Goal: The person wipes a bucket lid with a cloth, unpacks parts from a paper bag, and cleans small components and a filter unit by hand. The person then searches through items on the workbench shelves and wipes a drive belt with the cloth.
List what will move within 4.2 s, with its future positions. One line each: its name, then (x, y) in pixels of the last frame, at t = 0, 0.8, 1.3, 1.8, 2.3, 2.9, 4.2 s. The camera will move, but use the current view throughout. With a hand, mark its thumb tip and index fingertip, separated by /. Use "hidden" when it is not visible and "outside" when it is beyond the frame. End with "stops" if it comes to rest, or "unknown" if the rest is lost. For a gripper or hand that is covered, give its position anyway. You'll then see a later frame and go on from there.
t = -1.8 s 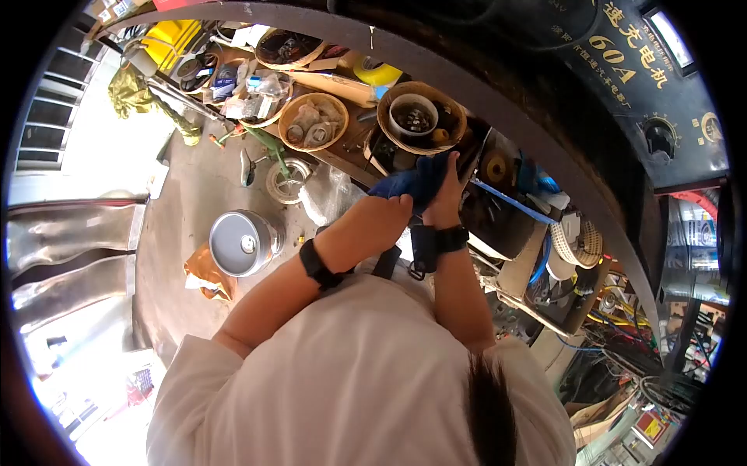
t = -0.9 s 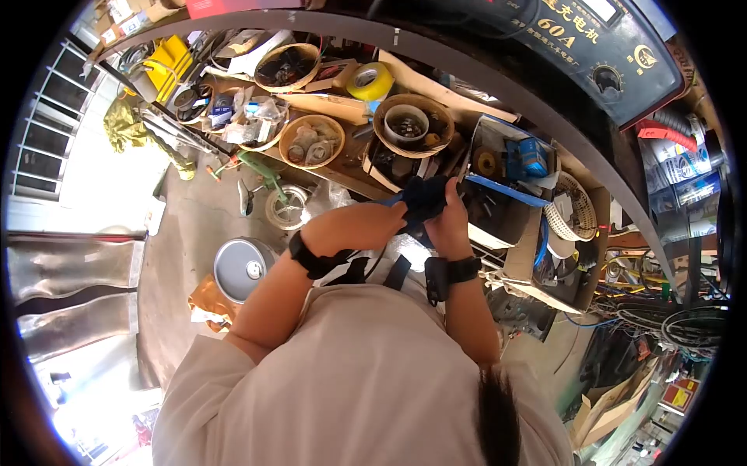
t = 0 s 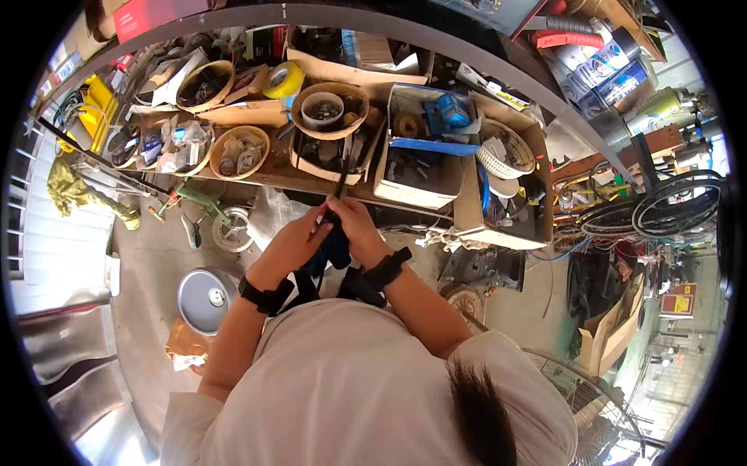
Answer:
dark blue cloth: (334, 245) (292, 224) (340, 181) (592, 152) (550, 145) (536, 131) (264, 271)
left hand: (331, 233)/(324, 207) (302, 236)/(289, 229) (337, 190)/(320, 175) (561, 125)/(565, 101) (524, 95)/(521, 70) (470, 125)/(475, 100) (242, 290)/(240, 276)
right hand: (335, 195)/(327, 208) (517, 145)/(505, 151) (436, 163)/(436, 157) (645, 158)/(654, 159) (591, 116)/(582, 104) (591, 103)/(589, 106) (307, 262)/(291, 241)

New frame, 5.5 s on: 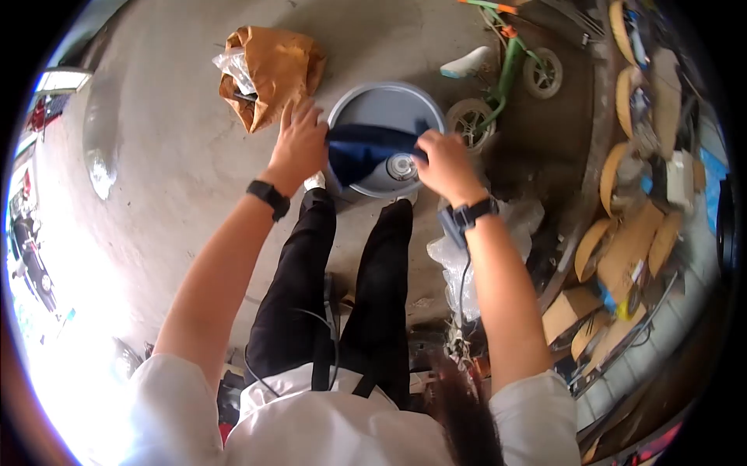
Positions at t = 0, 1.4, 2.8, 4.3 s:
dark blue cloth: (364, 151) (345, 168) (282, 111) (413, 127)
left hand: (321, 140)/(323, 127) (334, 186)/(336, 181) (275, 157)/(269, 142) (401, 128)/(406, 115)
right hand: (415, 161)/(419, 152) (360, 183)/(358, 174) (298, 110)/(295, 93) (442, 102)/(443, 99)

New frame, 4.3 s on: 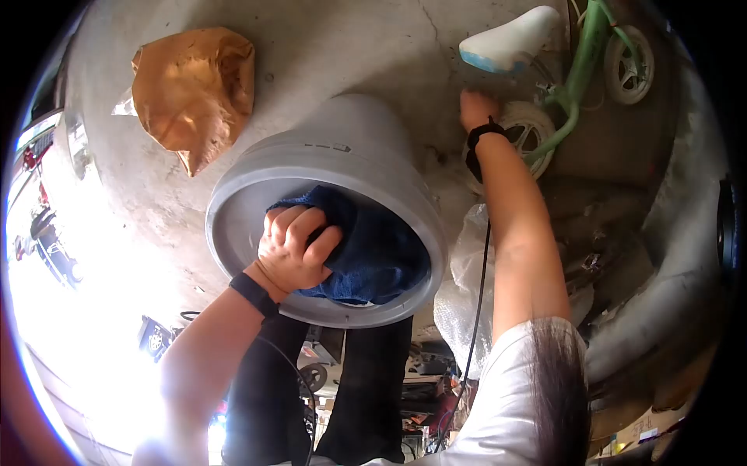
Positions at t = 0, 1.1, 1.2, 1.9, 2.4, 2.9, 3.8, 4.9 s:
small dark metal part: hidden (441, 214) (451, 253) hidden hidden hidden hidden hidden
right hand: (467, 103)/(468, 97) (443, 213)/(445, 206) (448, 253)/(450, 244) unknown

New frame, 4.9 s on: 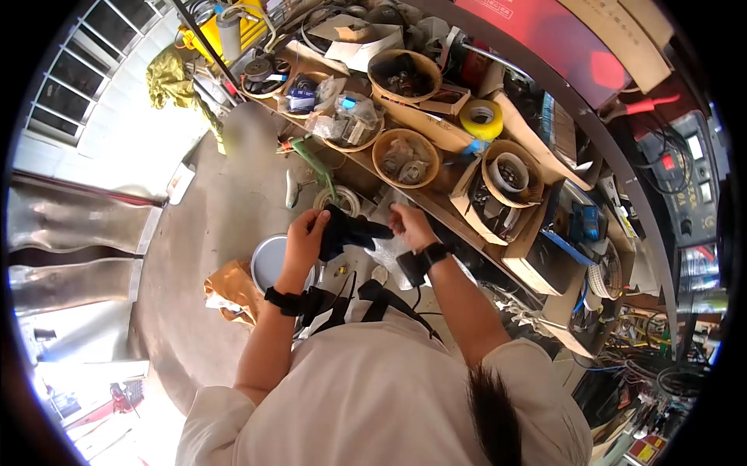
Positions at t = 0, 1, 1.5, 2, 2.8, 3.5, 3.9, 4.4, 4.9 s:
dark blue cloth: (347, 231) (370, 217) (340, 207) (312, 241) (296, 240) (295, 182) (291, 188) (272, 201) (254, 229)
left hand: (327, 211)/(328, 217) (369, 187)/(379, 194) (334, 201)/(333, 207) (310, 238)/(308, 242) (286, 227)/(289, 234) (293, 185)/(293, 178) (279, 183)/(281, 174) (268, 184)/(271, 181) (241, 212)/(248, 221)
right hand: (395, 205)/(393, 215) (378, 200)/(375, 183) (405, 152)/(409, 147) (413, 138)/(418, 139) (319, 103)/(316, 110) (284, 177)/(291, 171) (297, 157)/(304, 160) (270, 178)/(273, 177) (300, 105)/(297, 110)

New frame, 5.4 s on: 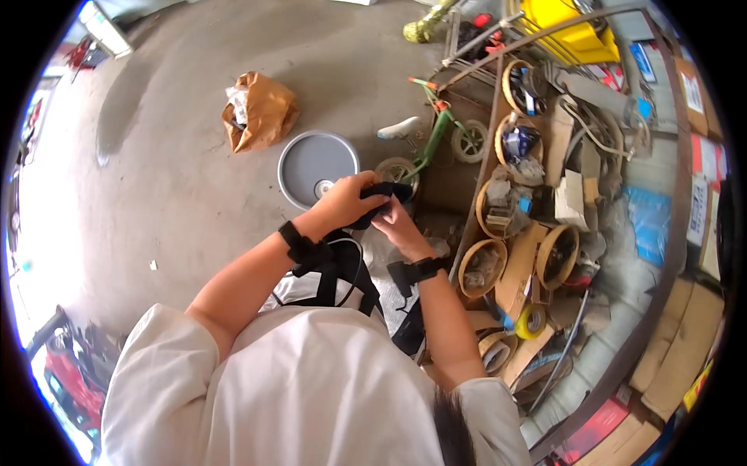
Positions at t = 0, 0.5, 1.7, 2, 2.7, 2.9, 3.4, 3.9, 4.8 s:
dark blue cloth: (379, 200) (305, 213) (202, 148) (218, 154) hidden hidden hidden (169, 119) (216, 298)
brown paper bag of parts: (260, 112) (260, 112) (244, 109) (260, 112) (247, 109) (239, 109) (239, 114) (244, 160) (266, 344)
left hand: (383, 199)/(377, 189) (300, 199)/(298, 192) (211, 150)/(212, 151) (236, 142)/(233, 153) (219, 126)/(220, 128) (210, 120)/(212, 123) (193, 122)/(196, 126) (188, 131)/(197, 130) (236, 309)/(237, 300)
right hand: (369, 219)/(378, 188) (315, 219)/(318, 211) (245, 86)/(254, 83) (262, 83)/(267, 86) (249, 79)/(252, 81) (243, 80)/(245, 81) (243, 82)/(247, 90) (252, 198)/(246, 209) (284, 419)/(287, 417)

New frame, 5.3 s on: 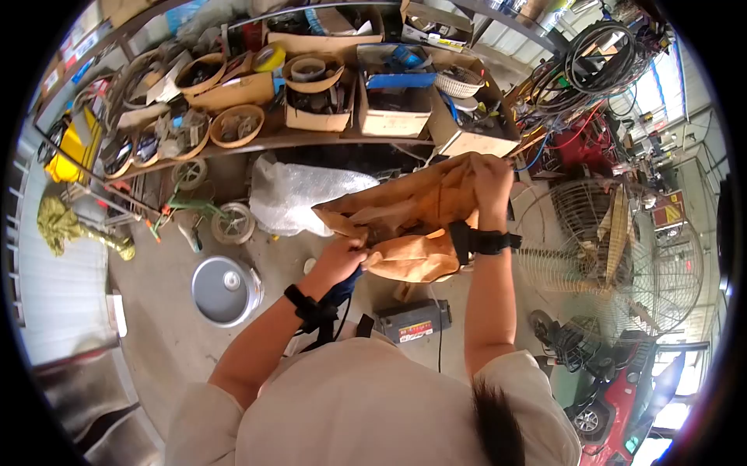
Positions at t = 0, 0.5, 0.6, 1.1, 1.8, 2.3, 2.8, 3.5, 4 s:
dark blue cloth: (341, 289) (446, 137) (458, 120) (458, 114) (458, 108) (455, 114) hidden hidden (455, 115)
brown paper bag of parts: (409, 219) (486, 89) (493, 79) (497, 78) (487, 90) (488, 89) (495, 95) (495, 87) (491, 81)
left hand: (367, 255)/(359, 260) (463, 114)/(454, 120) (476, 95)/(467, 101) (506, 77)/(500, 83) (498, 113)/(491, 114) (492, 115)/(486, 117) (491, 131)/(487, 131) (481, 124)/(473, 118) (462, 99)/(456, 98)
right hand: (472, 157)/(474, 161) (542, 55)/(542, 60) (547, 50)/(543, 54) (536, 57)/(535, 54) (533, 61)/(528, 60) (513, 74)/(531, 72) (473, 88)/(472, 88) (501, 69)/(505, 55) (495, 78)/(502, 69)

